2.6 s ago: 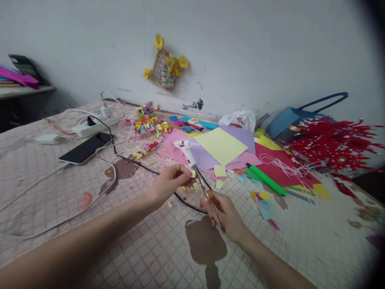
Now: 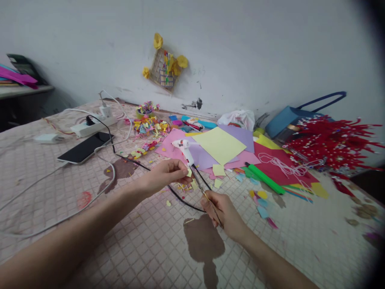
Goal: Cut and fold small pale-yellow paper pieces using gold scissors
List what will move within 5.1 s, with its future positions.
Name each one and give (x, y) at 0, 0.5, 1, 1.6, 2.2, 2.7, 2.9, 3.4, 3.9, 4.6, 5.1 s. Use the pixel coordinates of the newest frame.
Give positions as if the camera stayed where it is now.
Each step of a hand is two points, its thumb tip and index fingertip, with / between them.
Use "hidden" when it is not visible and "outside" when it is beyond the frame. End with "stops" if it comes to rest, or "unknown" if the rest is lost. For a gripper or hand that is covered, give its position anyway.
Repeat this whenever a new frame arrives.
gold scissors: (206, 197) (206, 196) (205, 196) (205, 196) (211, 189) (215, 187) (219, 184) (213, 187) (206, 196) stops
small pale-yellow paper piece: (189, 173) (191, 171) (191, 171) (191, 171) (204, 199) (205, 198) (204, 192) (197, 180) (190, 171) stops
left hand: (191, 173)/(187, 174) (193, 172)/(188, 175) (191, 172)/(187, 174) (190, 171)/(187, 174) (198, 202)/(205, 204) (198, 194)/(206, 193) (202, 190)/(202, 195) (197, 180)/(194, 185) (193, 172)/(187, 174) stops
right hand: (199, 198)/(207, 212) (200, 196)/(207, 212) (200, 197)/(206, 212) (200, 195)/(206, 211) (206, 196)/(214, 204) (208, 195)/(210, 200) (209, 189)/(211, 196) (209, 187)/(205, 199) (199, 197)/(207, 211) stops

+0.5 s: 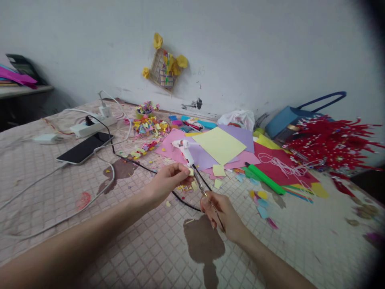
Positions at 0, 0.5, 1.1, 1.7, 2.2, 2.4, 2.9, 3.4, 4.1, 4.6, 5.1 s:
gold scissors: (206, 197) (205, 197) (205, 196) (211, 190) (215, 187) (219, 184) (213, 188) (206, 197) stops
small pale-yellow paper piece: (191, 172) (191, 172) (191, 171) (205, 200) (205, 199) (204, 193) (197, 180) (190, 171) stops
left hand: (193, 172)/(188, 175) (191, 172)/(187, 175) (190, 172)/(187, 174) (198, 202)/(205, 205) (198, 195)/(206, 194) (202, 191)/(202, 196) (197, 181)/(193, 185) (193, 173)/(187, 175) stops
right hand: (200, 197)/(207, 213) (200, 197)/(206, 212) (200, 196)/(206, 211) (206, 197)/(214, 204) (208, 195)/(210, 201) (209, 190)/(211, 196) (210, 187)/(205, 200) (199, 198)/(207, 212) stops

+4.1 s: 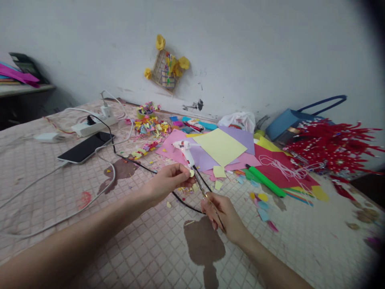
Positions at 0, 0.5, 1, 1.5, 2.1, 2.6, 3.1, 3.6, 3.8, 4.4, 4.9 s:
gold scissors: (206, 198) (207, 198) (206, 198) (207, 198) (207, 199) (214, 189) (210, 194) (212, 190) (210, 196) stops
small pale-yellow paper piece: (192, 173) (192, 172) (190, 173) (193, 173) (193, 173) (198, 189) (198, 203) (197, 184) (192, 173) stops
left hand: (194, 174)/(188, 176) (193, 174)/(189, 177) (192, 176)/(187, 176) (195, 175)/(189, 177) (195, 174)/(189, 177) (200, 191)/(195, 192) (201, 201)/(198, 204) (199, 185)/(194, 188) (193, 174)/(188, 176) stops
right hand: (200, 199)/(207, 214) (201, 198)/(208, 214) (201, 198)/(207, 214) (203, 198)/(205, 214) (202, 198)/(207, 214) (207, 191)/(206, 200) (203, 204)/(204, 207) (208, 190)/(204, 202) (204, 197)/(205, 211) (202, 198)/(208, 212) (203, 197)/(210, 212)

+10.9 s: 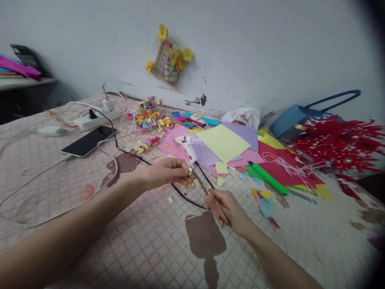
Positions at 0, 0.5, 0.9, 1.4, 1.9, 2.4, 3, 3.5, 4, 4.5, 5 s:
gold scissors: (209, 193) (209, 195) (210, 196) (209, 196) (216, 184) (216, 181) (215, 181) (215, 182) (216, 181) (216, 182) (206, 189)
small pale-yellow paper piece: (190, 170) (189, 174) (188, 175) (188, 175) (194, 175) (200, 181) (200, 180) (201, 182) (202, 183) (201, 185) (194, 169)
left hand: (191, 172)/(188, 173) (189, 177)/(187, 177) (189, 178)/(186, 177) (189, 178)/(186, 177) (195, 177)/(192, 179) (200, 182)/(197, 185) (199, 181)/(198, 184) (197, 182)/(199, 185) (199, 184)/(200, 187) (200, 186)/(199, 187) (195, 170)/(192, 173)
right hand: (204, 197)/(210, 211) (209, 197)/(211, 213) (210, 199)/(213, 214) (208, 200)/(216, 214) (208, 187)/(207, 193) (206, 186)/(204, 189) (206, 185)/(201, 187) (205, 186)/(202, 188) (205, 186)/(204, 189) (205, 186)/(205, 190) (203, 189)/(200, 203)

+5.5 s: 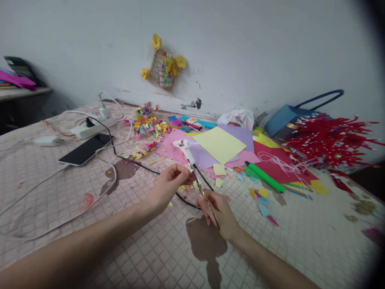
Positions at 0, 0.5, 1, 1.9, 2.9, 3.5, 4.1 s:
gold scissors: (203, 194) (203, 194) (207, 194) (209, 194) (217, 186) (231, 174) (237, 176)
small pale-yellow paper piece: (191, 171) (191, 171) (192, 171) (192, 171) (189, 166) (193, 175) (202, 190)
left hand: (190, 171)/(188, 175) (190, 172)/(188, 174) (193, 171)/(189, 174) (193, 172)/(189, 174) (188, 166)/(185, 169) (194, 176)/(189, 178) (203, 191)/(200, 192)
right hand: (197, 195)/(200, 208) (198, 195)/(203, 210) (202, 194)/(205, 208) (203, 195)/(209, 209) (210, 187)/(217, 198) (230, 175)/(227, 173) (207, 191)/(205, 193)

